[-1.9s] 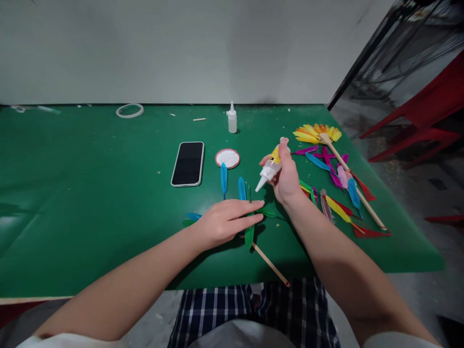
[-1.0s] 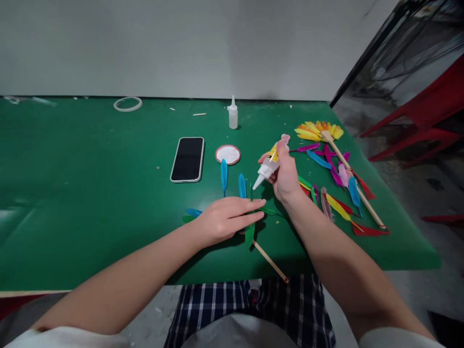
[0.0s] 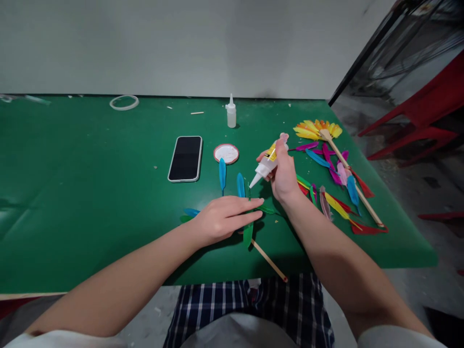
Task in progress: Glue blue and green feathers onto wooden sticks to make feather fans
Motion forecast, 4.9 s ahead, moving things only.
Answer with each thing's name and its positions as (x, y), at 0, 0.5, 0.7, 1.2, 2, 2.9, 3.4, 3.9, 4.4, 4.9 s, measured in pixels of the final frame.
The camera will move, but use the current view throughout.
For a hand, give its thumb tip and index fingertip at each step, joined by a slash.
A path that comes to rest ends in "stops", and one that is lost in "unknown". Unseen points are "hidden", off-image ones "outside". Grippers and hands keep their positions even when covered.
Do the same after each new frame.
glue bottle with yellow label: (266, 164) (268, 163) (268, 161) (267, 163) (266, 165) (265, 167) (266, 165) (267, 145) (258, 160) (257, 162)
green feather: (248, 228) (248, 228) (248, 228) (248, 228) (248, 228) (247, 227) (247, 227) (238, 203) (232, 185) (234, 189)
green feather: (270, 210) (270, 210) (270, 210) (270, 210) (270, 210) (270, 210) (270, 210) (270, 210) (270, 210) (255, 207)
right hand: (290, 139)/(258, 158) (294, 138)/(261, 156) (294, 137)/(262, 155) (290, 139)/(260, 158) (281, 141)/(259, 160) (279, 142)/(257, 159) (280, 140)/(261, 158) (262, 151)/(268, 141) (248, 169)/(255, 156) (264, 203)/(266, 197)

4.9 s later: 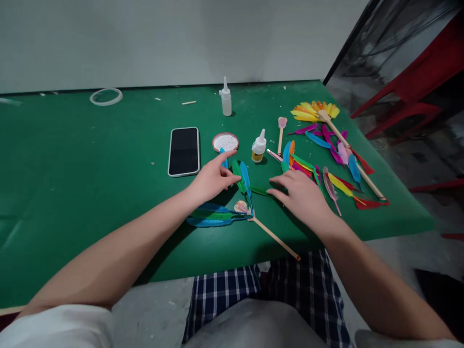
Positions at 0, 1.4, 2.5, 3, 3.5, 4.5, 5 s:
wooden stick fan with blue and green feathers: (252, 217) (250, 215) (251, 213) (256, 215) (252, 222) (261, 216) (261, 216)
green feather: (239, 178) (242, 178) (242, 178) (238, 185) (230, 193) stops
green feather: (264, 192) (276, 188) stops
left hand: (242, 178)/(238, 153) (244, 178)/(243, 155) (246, 176)/(244, 153) (244, 177)/(239, 156) (227, 183)/(222, 167) (227, 176)/(226, 169) (224, 175)/(226, 171)
right hand: (270, 189)/(271, 182) (253, 218)/(248, 207) (253, 218)/(249, 204) (262, 218)/(258, 211) (267, 231)/(263, 215) unknown

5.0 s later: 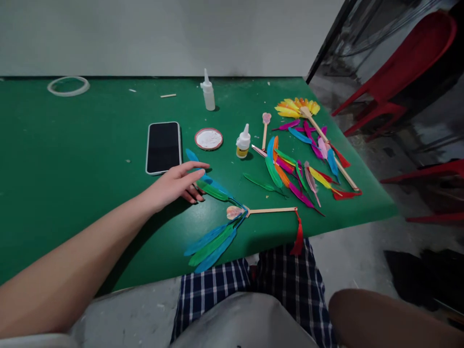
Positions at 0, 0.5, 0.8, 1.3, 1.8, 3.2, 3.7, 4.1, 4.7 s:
blue feather: (193, 158) (193, 158) (193, 158) (193, 158) (193, 158) (193, 158) (193, 158) (193, 158) (207, 159)
left hand: (208, 172)/(211, 168) (212, 182)/(212, 166) (213, 187)/(212, 164) (213, 189)/(212, 164) (213, 188)/(213, 165) (213, 188)/(213, 166) (213, 188)/(214, 167) (212, 187)/(213, 166) (212, 178)/(208, 160)

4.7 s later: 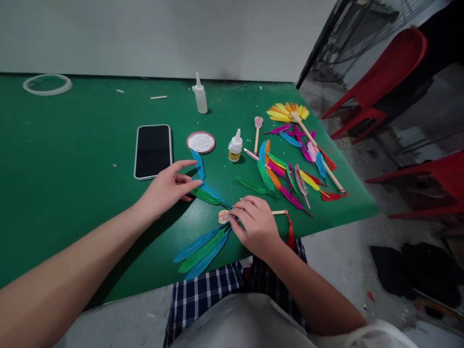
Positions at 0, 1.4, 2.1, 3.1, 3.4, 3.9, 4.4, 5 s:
blue feather: (198, 163) (194, 164) (194, 164) (194, 164) (194, 164) (194, 164) (197, 166) (158, 165)
left hand: (203, 182)/(199, 164) (199, 194)/(200, 169) (202, 191)/(202, 167) (203, 190)/(203, 168) (198, 179)/(199, 165) (188, 169)/(193, 163) (188, 168)/(204, 166) (154, 164)/(168, 162)
right hand: (232, 218)/(229, 215) (232, 226)/(229, 207) (231, 227)/(229, 214) (245, 219)/(235, 211) (235, 229)/(231, 214) (233, 230)/(232, 216) (242, 224)/(236, 213) (244, 223)/(237, 212)

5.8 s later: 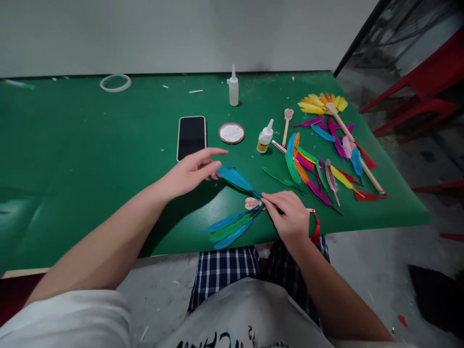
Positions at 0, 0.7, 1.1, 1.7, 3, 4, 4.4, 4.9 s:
blue feather: (232, 178) (233, 186) (234, 186) (235, 185) (237, 187) stops
left hand: (222, 167)/(228, 154) (228, 180)/(224, 157) (228, 179)/(224, 158) (229, 180)/(226, 159) (231, 180)/(228, 159) (232, 181)/(230, 159) (232, 182)/(230, 160) (226, 178)/(226, 159)
right hand: (266, 200)/(259, 196) (271, 206)/(266, 197) (276, 212)/(261, 203) (275, 212)/(261, 203) (274, 213)/(261, 205) stops

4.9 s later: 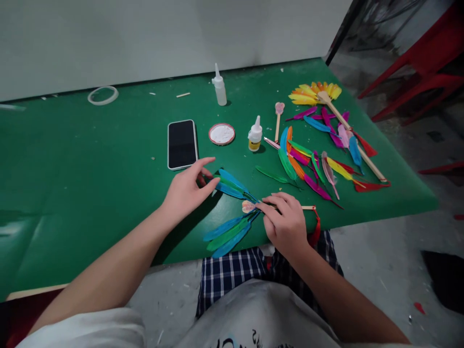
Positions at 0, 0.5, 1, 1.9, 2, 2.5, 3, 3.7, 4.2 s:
blue feather: (229, 191) (225, 189) (225, 189) (224, 187) (224, 186) (224, 188) (224, 188) (220, 187) (210, 189)
left hand: (218, 181)/(217, 162) (227, 203)/(243, 195) (226, 201)/(242, 194) (231, 198)/(239, 195) (231, 198)/(239, 194) (234, 201)/(241, 198) (233, 201)/(240, 197) (238, 206)/(247, 201) (239, 207)/(245, 202)

